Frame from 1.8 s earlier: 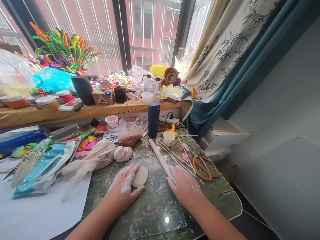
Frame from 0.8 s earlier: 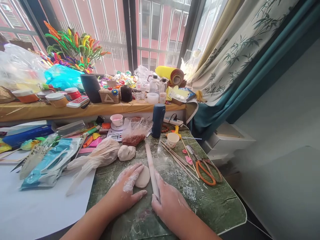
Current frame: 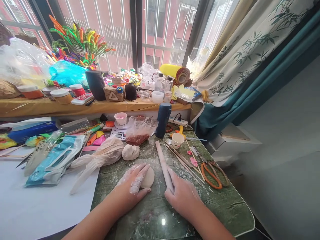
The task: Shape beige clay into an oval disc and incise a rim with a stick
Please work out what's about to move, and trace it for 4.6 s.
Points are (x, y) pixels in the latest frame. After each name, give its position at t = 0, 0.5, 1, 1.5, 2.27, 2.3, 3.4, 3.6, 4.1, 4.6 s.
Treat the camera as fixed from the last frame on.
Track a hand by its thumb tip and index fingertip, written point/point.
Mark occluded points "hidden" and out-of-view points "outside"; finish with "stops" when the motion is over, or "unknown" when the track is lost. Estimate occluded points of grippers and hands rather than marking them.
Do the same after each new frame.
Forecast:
beige clay disc: (146, 177) (147, 174) (148, 172) (147, 175) (148, 175) (148, 175) (143, 166) (145, 168) stops
pale rolling pin: (165, 167) (163, 167) (163, 166) (163, 165) (163, 165) (163, 165) (162, 166) (173, 164) (181, 169) (181, 169)
left hand: (146, 189)/(149, 167) (155, 177)/(153, 165) (155, 180)/(158, 174) (155, 175)/(157, 172) (154, 180)/(154, 169) (154, 179)/(154, 168) (151, 169)/(149, 158) (151, 172)/(155, 165) (151, 172)/(154, 168) (151, 173)/(153, 168)
right hand: (170, 190)/(167, 169) (169, 191)/(166, 168) (170, 191)/(166, 167) (170, 190)/(166, 168) (169, 190)/(166, 168) (169, 191)/(167, 168) (170, 189)/(167, 168) (186, 186)/(180, 171) (172, 143)/(177, 145) (170, 145)/(176, 147)

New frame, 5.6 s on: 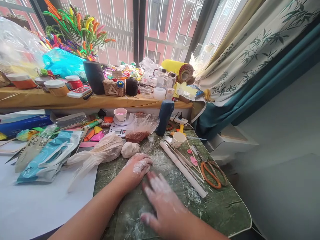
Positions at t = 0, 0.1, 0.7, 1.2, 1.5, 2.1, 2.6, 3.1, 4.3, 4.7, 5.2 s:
left hand: (150, 165)/(154, 166) (150, 165)/(154, 166) (151, 166)/(154, 166) (150, 165)/(153, 166) (149, 166)/(153, 166) (144, 166)/(154, 166) (145, 165)/(152, 162) (146, 161)/(151, 159) (149, 170)/(152, 160) stops
right hand: (144, 220)/(144, 184) (145, 233)/(140, 198) (179, 145)/(178, 145) (170, 140)/(177, 143) (170, 139)/(178, 143) (137, 232)/(135, 194) outside/(138, 196) (122, 228)/(128, 186) (151, 190)/(156, 161) (153, 197)/(153, 166) (158, 191)/(157, 165)

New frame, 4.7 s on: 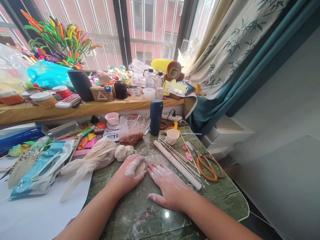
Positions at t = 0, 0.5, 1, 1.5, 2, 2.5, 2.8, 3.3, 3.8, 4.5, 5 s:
beige clay disc: (139, 167) (140, 167) (133, 172) (139, 177) (149, 190) (151, 196) (149, 192) (146, 187) (147, 184) (151, 182) (151, 178)
left hand: (144, 170)/(146, 160) (144, 171)/(146, 160) (139, 177)/(139, 161) (143, 186)/(148, 168) (153, 201)/(156, 173) (150, 211)/(163, 192) (152, 200)/(152, 178) (149, 197)/(151, 173) (147, 194)/(149, 170) (151, 194)/(154, 171) (149, 193)/(157, 168)
right hand: (148, 196)/(147, 166) (153, 190)/(151, 164) (149, 184)/(152, 159) (153, 179)/(156, 159) (164, 176)/(156, 160) (161, 174)/(156, 161) stops

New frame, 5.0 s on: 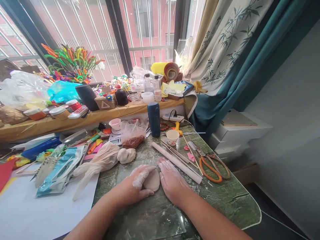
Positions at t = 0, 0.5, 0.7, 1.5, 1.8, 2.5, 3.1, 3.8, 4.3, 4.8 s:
beige clay disc: (151, 181) (153, 178) (153, 176) (153, 179) (154, 179) (149, 180) (146, 175) (144, 189) (157, 180) (144, 185)
left hand: (150, 195)/(156, 170) (152, 190)/(159, 169) (151, 188)/(159, 167) (153, 191)/(163, 175) (156, 187)/(157, 168) (146, 189)/(153, 177) (146, 168)/(145, 163) (140, 172)/(146, 174) (121, 162)/(125, 165) (118, 162)/(124, 166)
right hand: (162, 175)/(157, 163) (165, 178)/(158, 162) (166, 179)/(158, 161) (167, 172)/(159, 167) (166, 170)/(159, 167) (166, 173)/(159, 167) (160, 177)/(157, 164) (147, 201)/(138, 178) (163, 163)/(153, 164) (147, 197)/(141, 174)

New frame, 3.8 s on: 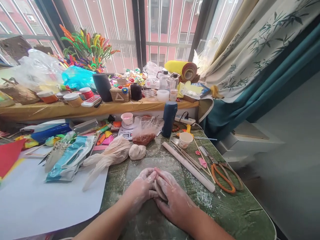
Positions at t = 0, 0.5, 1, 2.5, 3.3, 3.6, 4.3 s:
beige clay disc: (159, 187) (172, 180) (158, 183) (163, 182) (166, 182) (166, 182) (164, 176)
left hand: (157, 170)/(160, 172) (135, 156)/(137, 160) (133, 156)/(136, 161) (164, 209)/(174, 170) (170, 198)/(179, 178) (172, 195)/(181, 179) (166, 183)/(169, 163)
right hand: (160, 200)/(152, 175) (179, 164)/(168, 163) (160, 196)/(155, 172) (179, 182)/(179, 162) (176, 181)/(171, 160) (178, 182)/(173, 160) (177, 185)/(171, 160)

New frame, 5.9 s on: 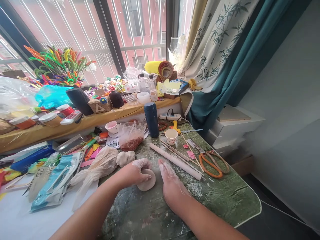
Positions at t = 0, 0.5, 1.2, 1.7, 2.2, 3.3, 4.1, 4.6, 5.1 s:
beige clay disc: (146, 180) (146, 183) (142, 186) (146, 185) (144, 188) (146, 187) (146, 187) (152, 178) (166, 150)
left hand: (147, 178)/(150, 173) (145, 185)/(143, 181) (139, 191)/(140, 182) (140, 189)/(142, 182) (142, 193)/(143, 187) (141, 189)/(143, 185) (138, 190)/(141, 188) (133, 176)/(136, 172) (123, 168)/(130, 171)
right hand: (169, 183)/(156, 163) (152, 191)/(149, 185) (147, 188)/(148, 190) (150, 188)/(149, 187) (146, 191)/(147, 192) (149, 192)/(147, 187) (149, 192)/(147, 193) (163, 169)/(154, 173) (162, 182)/(161, 150)

